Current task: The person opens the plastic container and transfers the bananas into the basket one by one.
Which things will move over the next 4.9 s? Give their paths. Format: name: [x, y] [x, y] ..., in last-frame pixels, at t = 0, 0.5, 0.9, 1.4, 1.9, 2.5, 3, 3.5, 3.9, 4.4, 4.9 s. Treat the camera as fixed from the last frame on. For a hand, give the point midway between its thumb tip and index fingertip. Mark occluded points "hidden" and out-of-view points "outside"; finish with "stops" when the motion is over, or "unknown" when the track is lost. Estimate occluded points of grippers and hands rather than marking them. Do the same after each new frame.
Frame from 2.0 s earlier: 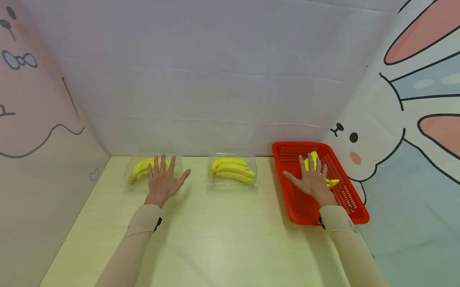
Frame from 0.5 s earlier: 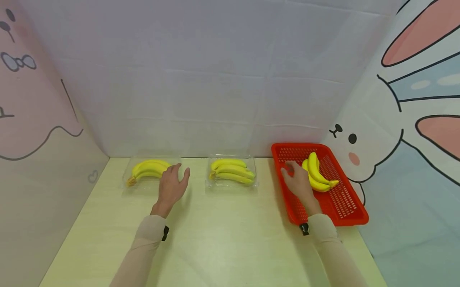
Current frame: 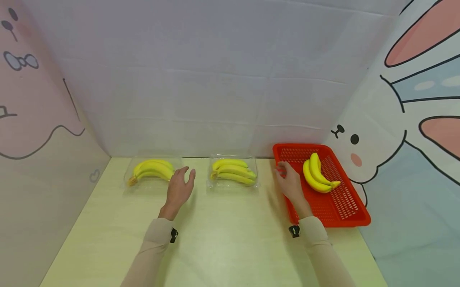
left hand: [191, 169] [196, 173] [198, 176] [201, 178] [203, 182] [206, 184] [208, 184] [208, 183] [208, 184] [208, 187] [207, 190]
right hand: [275, 167] [268, 170] [266, 173] [264, 178] [261, 182] [256, 186] [255, 186] [255, 185] [255, 186] [255, 188] [255, 192]

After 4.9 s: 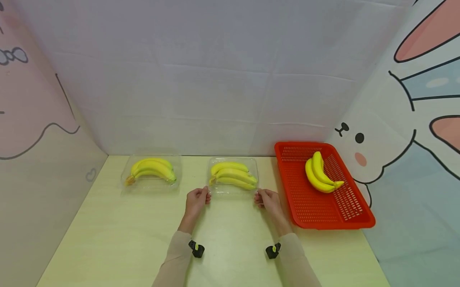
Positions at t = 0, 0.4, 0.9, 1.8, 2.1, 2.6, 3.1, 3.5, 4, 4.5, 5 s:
clear plastic clamshell container: [233, 176] [233, 180] [233, 183] [233, 190] [233, 193] [234, 198] [234, 202] stops
bunch of yellow bananas: [233, 175] [233, 177] [233, 181] [233, 188] [233, 191] [234, 195] [234, 199] stops
left hand: [207, 190] [206, 194] [206, 198] [205, 207] [205, 210] [205, 216] stops
right hand: [256, 192] [256, 196] [257, 201] [257, 209] [258, 212] [260, 218] [260, 223] [260, 223] [265, 218] [262, 218] [260, 219]

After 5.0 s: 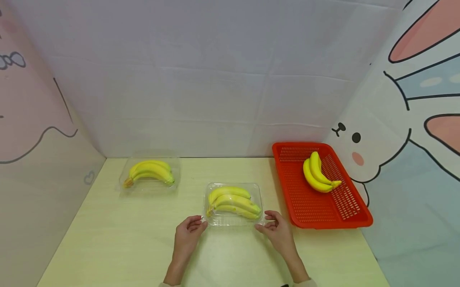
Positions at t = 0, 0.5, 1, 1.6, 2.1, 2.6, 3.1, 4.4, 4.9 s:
left hand: [204, 221] [203, 220] [203, 219] [200, 211] [198, 205] [199, 196] [201, 194] stops
right hand: [259, 220] [258, 221] [259, 221] [261, 215] [261, 211] [260, 209] [260, 204] [259, 164] [258, 156]

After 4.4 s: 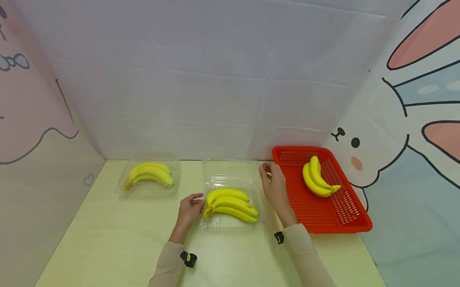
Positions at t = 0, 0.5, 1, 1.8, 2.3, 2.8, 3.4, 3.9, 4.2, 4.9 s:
right hand: [260, 168] [258, 159] [256, 157] [255, 164] [256, 169] [254, 174] [254, 175] [250, 174] [246, 175] [234, 181]

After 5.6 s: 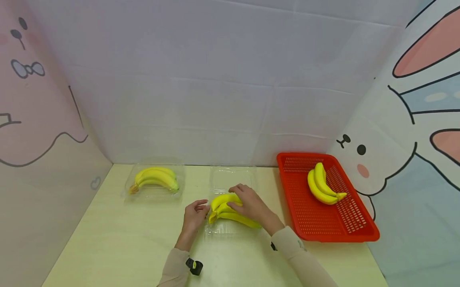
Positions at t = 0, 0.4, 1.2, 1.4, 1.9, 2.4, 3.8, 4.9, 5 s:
bunch of yellow bananas: [234, 209] [234, 209] [234, 209] [234, 209] [236, 208] [236, 208] hidden [245, 194] [247, 193]
right hand: [227, 199] [220, 209] [210, 221] [209, 222] [209, 222] [210, 219] unknown

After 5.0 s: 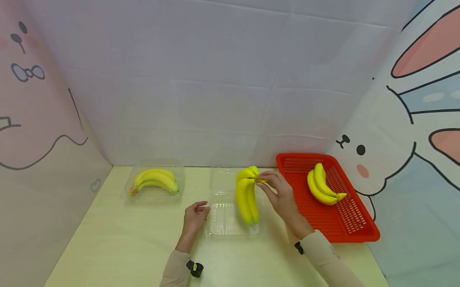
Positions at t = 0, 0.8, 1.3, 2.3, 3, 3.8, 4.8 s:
bunch of yellow bananas: [247, 193] [261, 183] [272, 179] [294, 169] [304, 173] [303, 182] [302, 186]
right hand: [257, 183] [280, 174] [296, 171] [325, 165] [337, 169] [326, 170] [319, 170]

